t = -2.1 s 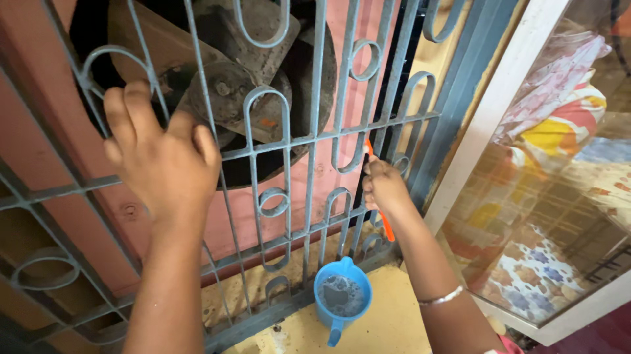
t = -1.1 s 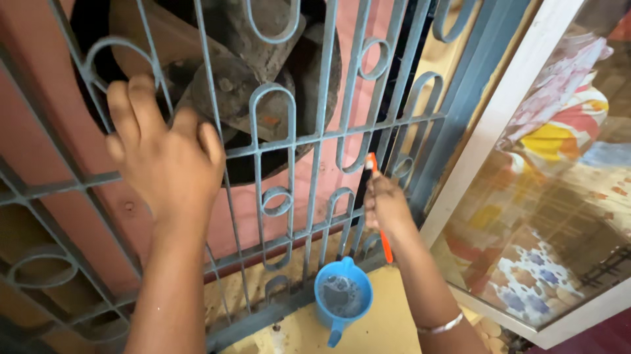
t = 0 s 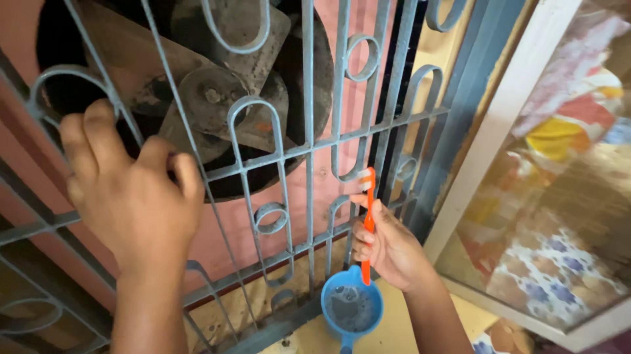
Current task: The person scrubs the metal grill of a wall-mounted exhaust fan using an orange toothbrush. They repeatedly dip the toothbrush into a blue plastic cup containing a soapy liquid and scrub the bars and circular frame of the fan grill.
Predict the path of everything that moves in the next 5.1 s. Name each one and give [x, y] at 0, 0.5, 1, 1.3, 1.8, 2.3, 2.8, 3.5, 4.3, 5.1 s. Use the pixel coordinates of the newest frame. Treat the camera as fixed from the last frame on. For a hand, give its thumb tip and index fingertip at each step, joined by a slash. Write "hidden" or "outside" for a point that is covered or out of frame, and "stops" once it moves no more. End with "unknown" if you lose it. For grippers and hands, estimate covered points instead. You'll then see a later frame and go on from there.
orange toothbrush: [369, 225] [383, 209] [366, 214] [357, 209] [355, 217] [358, 223] [360, 235] [352, 221] [352, 222] [345, 219]
left hand: [168, 168]/[165, 165] [303, 160]/[286, 129] [315, 140]/[308, 145] [316, 140]/[308, 148] [314, 140]/[308, 152] [316, 141]/[308, 151] [331, 152]/[314, 150] [350, 198]/[356, 201] [343, 196]/[355, 202] [343, 194]/[355, 204]
right hand: [383, 203]/[357, 203] [385, 213]/[371, 190] [354, 196]/[341, 203] [353, 198]/[335, 200] [355, 200]/[340, 202] [355, 200]/[340, 203] [360, 219]/[350, 226] [358, 229]/[357, 245] [357, 227]/[372, 241] [349, 226]/[367, 247]

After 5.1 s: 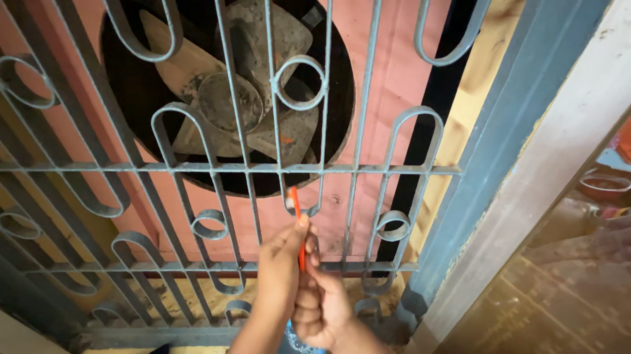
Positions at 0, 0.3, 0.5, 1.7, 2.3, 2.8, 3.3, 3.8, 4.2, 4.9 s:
orange toothbrush: [302, 249] [299, 238] [300, 256] [301, 247] [303, 241] [304, 258] [303, 262] [297, 260] [296, 252] [304, 255]
left hand: [302, 221]/[315, 236] [298, 215]/[310, 231] [301, 225]/[315, 240] [300, 224]/[313, 240] [301, 215]/[315, 230] [303, 223]/[317, 241] [301, 230]/[313, 249] [298, 228]/[312, 246] [296, 221]/[309, 242] [298, 228]/[318, 237]
right hand: [310, 258]/[322, 290] [309, 260]/[320, 290] [308, 259]/[320, 286] [313, 262]/[325, 291] [312, 249]/[324, 274] [308, 251]/[324, 280] [306, 259]/[322, 289] [305, 257]/[312, 286] stops

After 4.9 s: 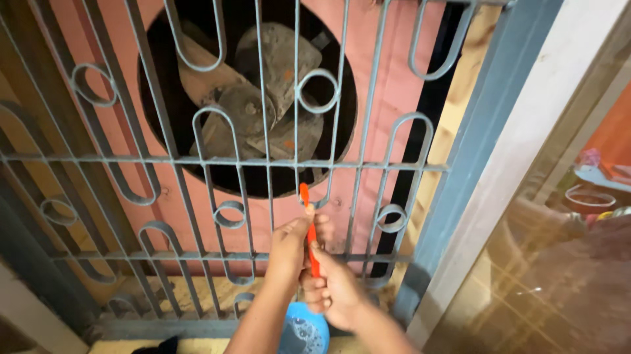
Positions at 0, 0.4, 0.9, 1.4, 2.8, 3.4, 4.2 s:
orange toothbrush: [313, 239] [346, 228] [335, 217] [352, 218] [355, 214] [331, 233] [323, 218]
left hand: [308, 214]/[325, 224] [263, 177]/[259, 170] [262, 155]/[253, 157] [264, 160]/[256, 157] [267, 164]/[263, 160] [261, 162]/[255, 159] [260, 161]/[254, 156]
right hand: [319, 248]/[316, 266] [345, 244]/[339, 225] [338, 234]/[333, 196] [342, 243]/[335, 208] [336, 233]/[340, 213] [333, 222]/[338, 204] [317, 219]/[324, 196]

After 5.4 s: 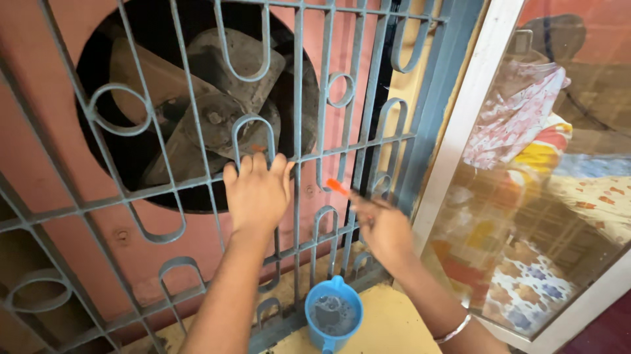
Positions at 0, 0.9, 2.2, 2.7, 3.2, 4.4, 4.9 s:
orange toothbrush: [361, 203] [339, 308] [368, 285] [372, 290] [371, 297] [285, 128] [273, 136]
left hand: [290, 165]/[278, 164] [288, 164]/[277, 162] [292, 164]/[279, 163] [290, 164]/[278, 162] [293, 168]/[282, 164] [131, 116]/[127, 125] [123, 115]/[122, 122]
right hand: [360, 209]/[354, 192] [336, 321]/[339, 317] [373, 287]/[367, 286] [384, 289]/[377, 289] [383, 297]/[372, 296] [280, 135]/[278, 114] [267, 159]/[263, 128]

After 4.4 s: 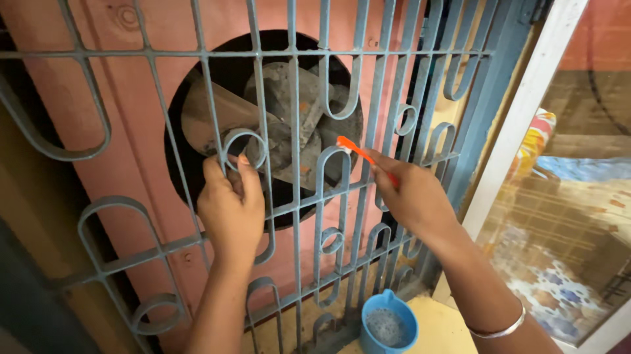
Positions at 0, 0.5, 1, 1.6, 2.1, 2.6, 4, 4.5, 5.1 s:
orange toothbrush: [375, 163] [363, 171] [350, 205] [350, 214] [314, 230] [315, 214] [317, 235] [320, 224] [305, 248]
left hand: [245, 161]/[237, 167] [241, 161]/[235, 165] [241, 160]/[237, 165] [240, 184]/[212, 152] [200, 194]/[168, 153] [194, 205]/[180, 180] [211, 210]/[209, 218] [200, 207]/[182, 186] [195, 206]/[178, 184]
right hand: [373, 171]/[365, 150] [361, 192]/[351, 163] [351, 218]/[339, 194] [351, 228]/[339, 207] [314, 240]/[297, 207] [322, 239]/[311, 207] [322, 244]/[302, 217] [320, 244]/[309, 215] [308, 250]/[300, 232]

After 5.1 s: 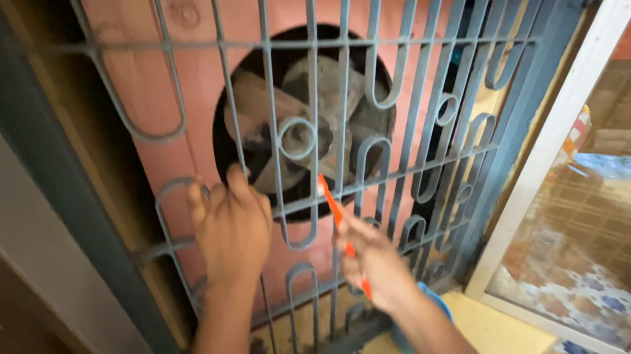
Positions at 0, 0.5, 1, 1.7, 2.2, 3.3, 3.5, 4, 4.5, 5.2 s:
orange toothbrush: [344, 234] [342, 237] [341, 143] [336, 137] [340, 112] [320, 111] [316, 123] [327, 115] [334, 120] [330, 166]
left hand: [249, 189]/[236, 168] [249, 191]/[234, 171] [246, 192]/[231, 173] [248, 191]/[230, 170] [248, 192]/[229, 169] [239, 184]/[236, 180] [239, 173]/[235, 179] [240, 194]/[235, 185] stops
right hand: [348, 236]/[338, 219] [339, 228]/[331, 203] [340, 141]/[330, 113] [352, 150]/[325, 121] [373, 147]/[324, 95] [332, 141]/[311, 104] [326, 157]/[309, 114] [337, 139]/[342, 137] [325, 128]/[337, 118] [326, 165]/[335, 186]

